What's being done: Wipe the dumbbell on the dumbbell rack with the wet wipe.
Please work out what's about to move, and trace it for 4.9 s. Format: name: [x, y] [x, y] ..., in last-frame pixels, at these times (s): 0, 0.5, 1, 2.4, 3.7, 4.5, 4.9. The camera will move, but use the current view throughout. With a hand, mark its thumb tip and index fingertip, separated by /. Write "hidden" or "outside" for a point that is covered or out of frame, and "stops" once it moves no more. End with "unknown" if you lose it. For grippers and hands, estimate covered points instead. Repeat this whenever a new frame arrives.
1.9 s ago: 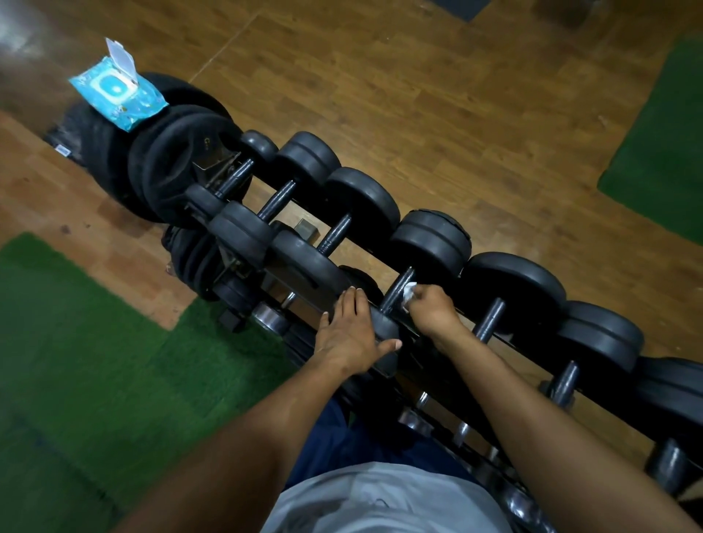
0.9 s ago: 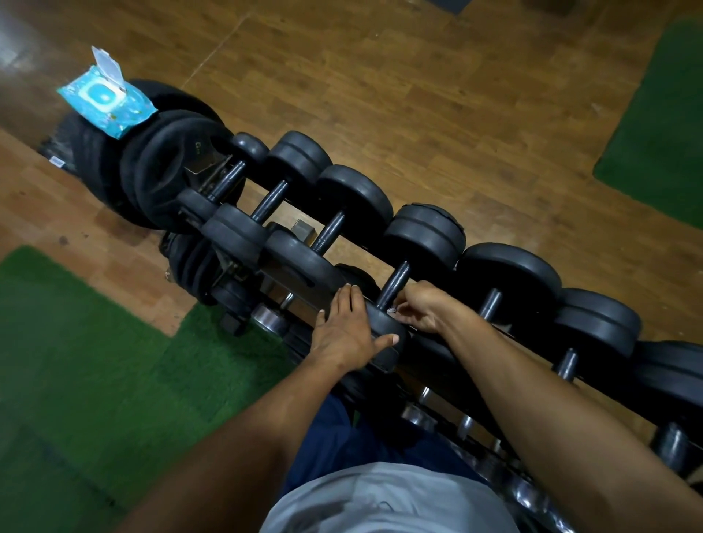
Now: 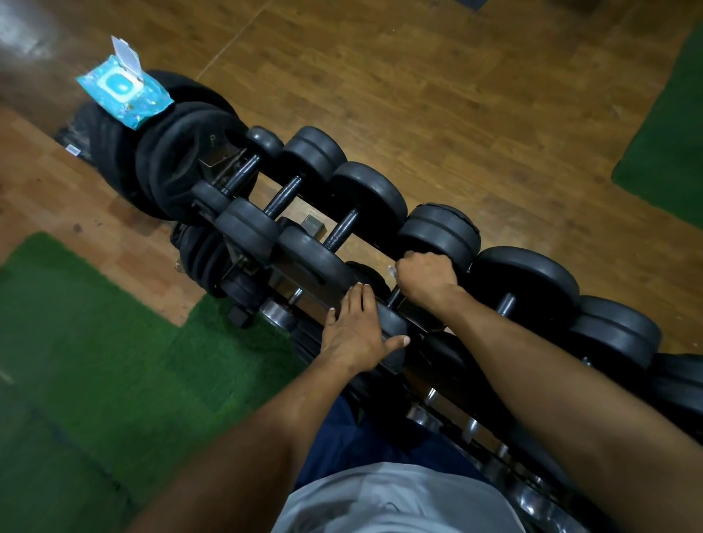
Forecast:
white wet wipe: [393, 270] [390, 297] [470, 318] [481, 339] [528, 312] [504, 349] [500, 357]
left hand: [408, 336]/[365, 280] [408, 335]/[365, 281] [436, 340]/[406, 286] [506, 362]/[453, 331] [509, 362]/[452, 335] stops
right hand: [396, 267]/[404, 271] [397, 297]/[390, 297] [473, 319]/[467, 316] [490, 344]/[490, 336] [523, 326]/[519, 329] [508, 357]/[504, 356] [497, 363]/[482, 357]

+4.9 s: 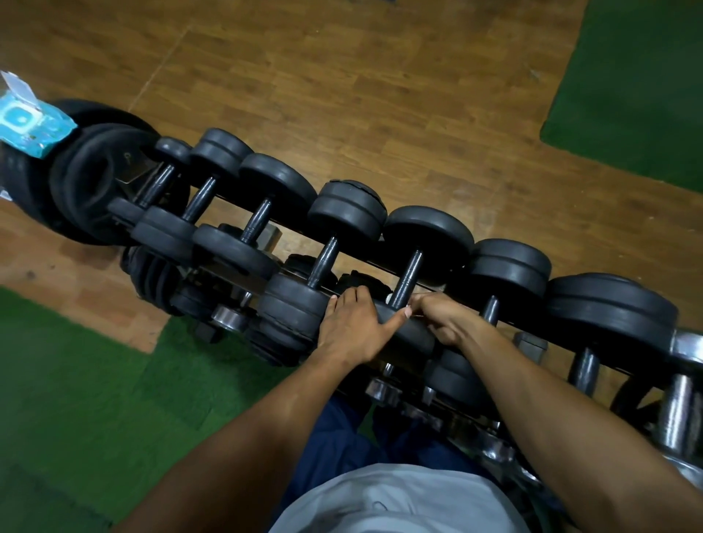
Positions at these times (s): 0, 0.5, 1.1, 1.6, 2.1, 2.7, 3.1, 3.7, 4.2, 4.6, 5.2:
white wet wipe: [413, 310] [404, 279] [388, 280] [387, 284] [385, 288] [410, 314] [411, 302] [428, 270] [476, 316] [496, 340] [493, 313]
left hand: [408, 310]/[364, 299] [407, 310]/[365, 300] [407, 309]/[365, 299] [413, 327]/[367, 299] [414, 327]/[368, 300] [413, 327]/[366, 294] [414, 328]/[366, 296] [415, 325]/[366, 288] [454, 374]/[431, 320] [478, 406]/[456, 341] [506, 402]/[457, 331]
right hand: [413, 316]/[395, 312] [411, 280]/[414, 292] [389, 276]/[399, 277] [384, 300]/[385, 309] [395, 282]/[393, 283] [415, 320]/[413, 329] [414, 316]/[401, 304] [428, 275]/[429, 263] [481, 319]/[485, 317] [506, 345]/[510, 346] [504, 316]/[502, 311]

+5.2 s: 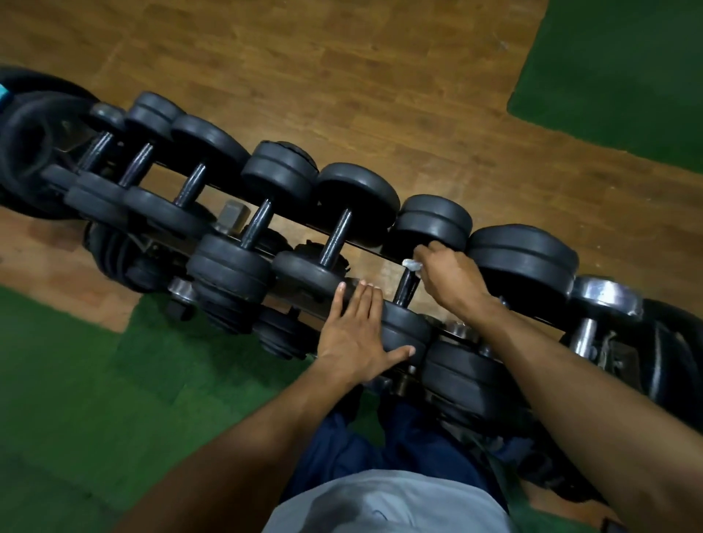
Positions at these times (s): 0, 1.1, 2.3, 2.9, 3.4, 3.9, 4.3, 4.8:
white wet wipe: [412, 265] [419, 252] [416, 302] [426, 279] [429, 266] [410, 255] [412, 250] [411, 277]
right hand: [422, 267]/[420, 263] [435, 288]/[420, 258] [419, 307]/[416, 307] [424, 283]/[426, 279] [422, 281]/[421, 270] [426, 275]/[409, 256] [389, 274]/[395, 272] [393, 296]/[391, 303]

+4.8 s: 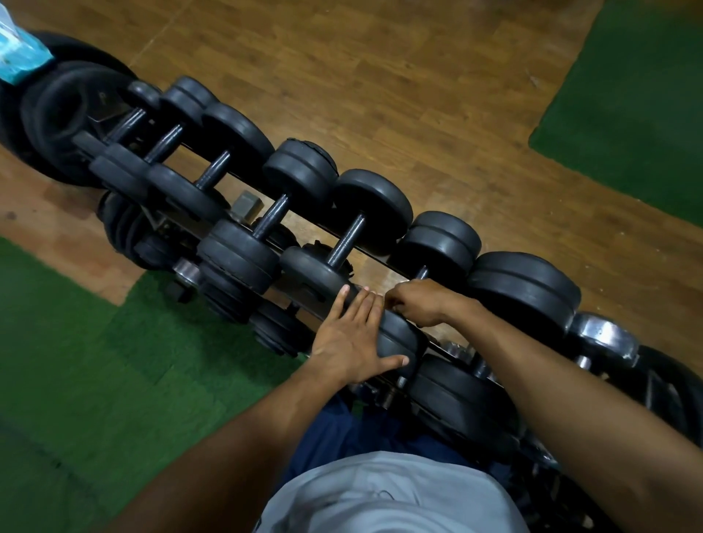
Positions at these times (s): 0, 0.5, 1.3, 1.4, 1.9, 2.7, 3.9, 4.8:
white wet wipe: [414, 290] [409, 317] [435, 282] [434, 281] [423, 315] [487, 346] [466, 361] [500, 332]
left hand: [408, 354]/[378, 287] [408, 354]/[379, 288] [408, 354]/[379, 288] [409, 353]/[379, 288] [408, 355]/[378, 290] [461, 408]/[441, 338] [497, 411]/[449, 339] [497, 412]/[450, 341]
right hand: [394, 306]/[391, 312] [416, 328]/[412, 328] [429, 296]/[431, 277] [427, 294]/[428, 276] [431, 321]/[422, 312] [492, 354]/[485, 344] [487, 378]/[464, 366] [509, 356]/[499, 335]

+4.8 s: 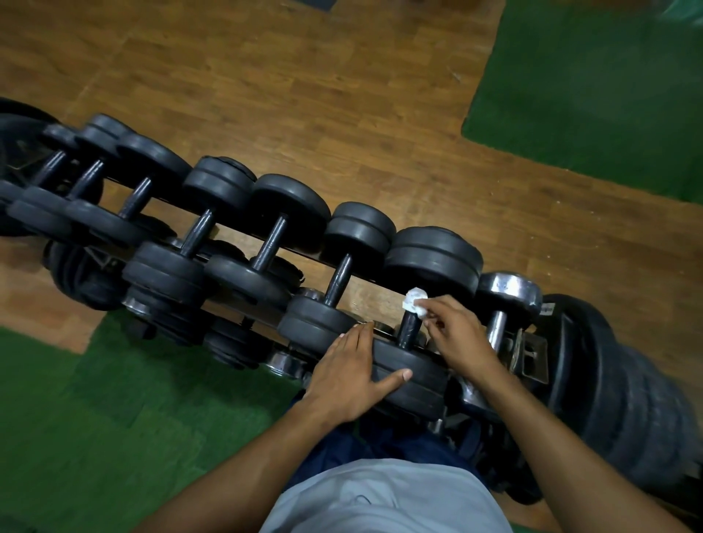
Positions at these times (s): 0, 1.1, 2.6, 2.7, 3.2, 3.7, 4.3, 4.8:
white wet wipe: [415, 301] [423, 339] [423, 346] [426, 330] hidden hidden [404, 343] [455, 338]
left hand: [408, 370]/[369, 316] [411, 369]/[375, 321] [410, 369]/[373, 318] [410, 369]/[372, 316] [411, 369]/[373, 322] [409, 369]/[373, 320] [408, 368]/[376, 324] [450, 388]/[438, 343]
right hand: [426, 321]/[415, 304] [418, 348]/[418, 353] [438, 349]/[423, 352] [440, 335]/[425, 330] [390, 306]/[402, 301] [386, 328]/[399, 333] [404, 336]/[411, 351] [466, 344]/[455, 340]

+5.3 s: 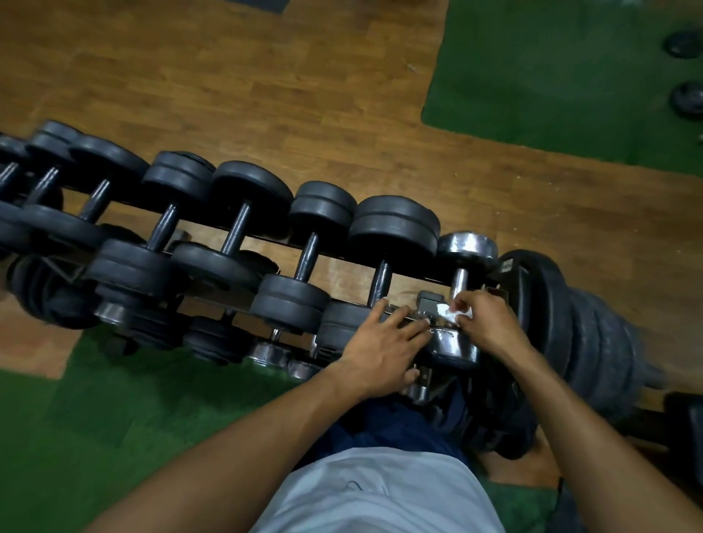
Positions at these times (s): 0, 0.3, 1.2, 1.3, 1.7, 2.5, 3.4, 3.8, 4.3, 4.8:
white wet wipe: [450, 313] [464, 316] [456, 308] [451, 311] [445, 317] [452, 284] [467, 285] [468, 305] [465, 327] [458, 302]
left hand: [419, 368]/[428, 323] [420, 391]/[438, 343] [445, 357]/[425, 322] [446, 354]/[422, 321] [449, 356]/[424, 320] [450, 358]/[421, 322] stops
right hand: [460, 319]/[452, 312] [466, 323]/[461, 325] [461, 312]/[452, 302] [458, 312]/[448, 310] [466, 320]/[445, 318] [458, 293]/[452, 287] [473, 288]/[469, 297] [473, 309]/[465, 308] [472, 320]/[461, 322] [471, 306]/[458, 301]

